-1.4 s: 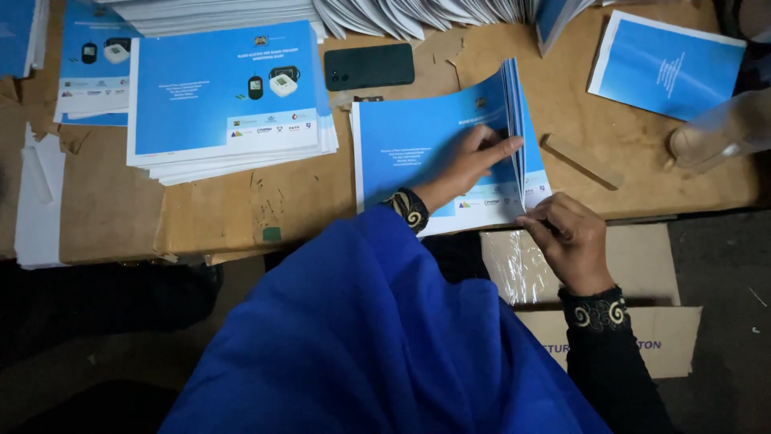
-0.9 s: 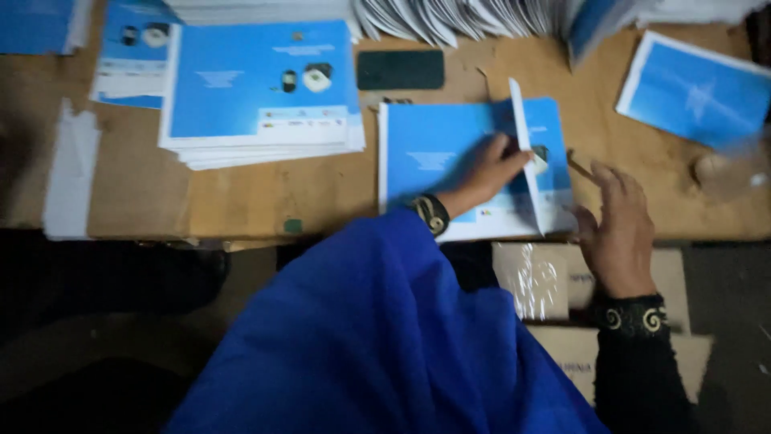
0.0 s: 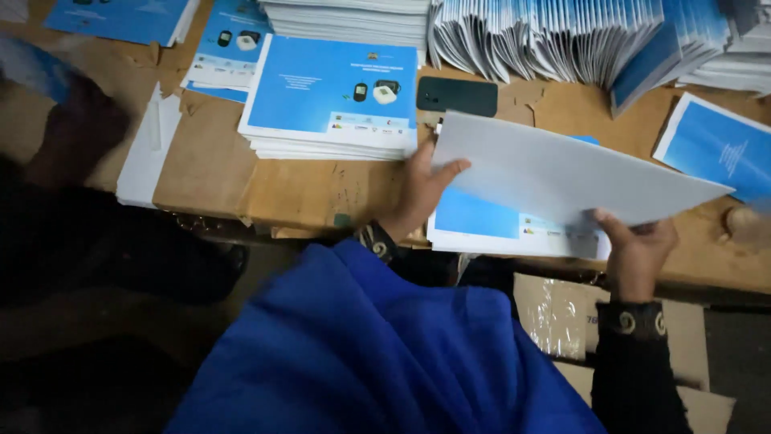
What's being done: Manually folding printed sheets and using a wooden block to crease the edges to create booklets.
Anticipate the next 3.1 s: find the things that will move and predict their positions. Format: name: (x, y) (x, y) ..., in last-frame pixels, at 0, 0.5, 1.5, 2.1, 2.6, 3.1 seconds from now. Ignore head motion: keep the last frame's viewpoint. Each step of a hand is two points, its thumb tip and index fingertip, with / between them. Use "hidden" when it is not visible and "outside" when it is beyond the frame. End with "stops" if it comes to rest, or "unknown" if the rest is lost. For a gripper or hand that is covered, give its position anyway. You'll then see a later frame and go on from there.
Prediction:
blue-covered set of printed sheets: (566, 175) (537, 137) (519, 223) (510, 240) (526, 231) (520, 218)
left hand: (465, 162)/(457, 145) (484, 195)/(471, 179) (501, 249)/(507, 208) (491, 226)/(482, 225) (468, 203)/(463, 193) (456, 178)/(455, 186)
right hand: (598, 210)/(626, 199) (519, 223)/(545, 196) (534, 229)/(544, 201) (500, 267)/(524, 215) (555, 229)/(573, 233) (551, 200)/(562, 192)

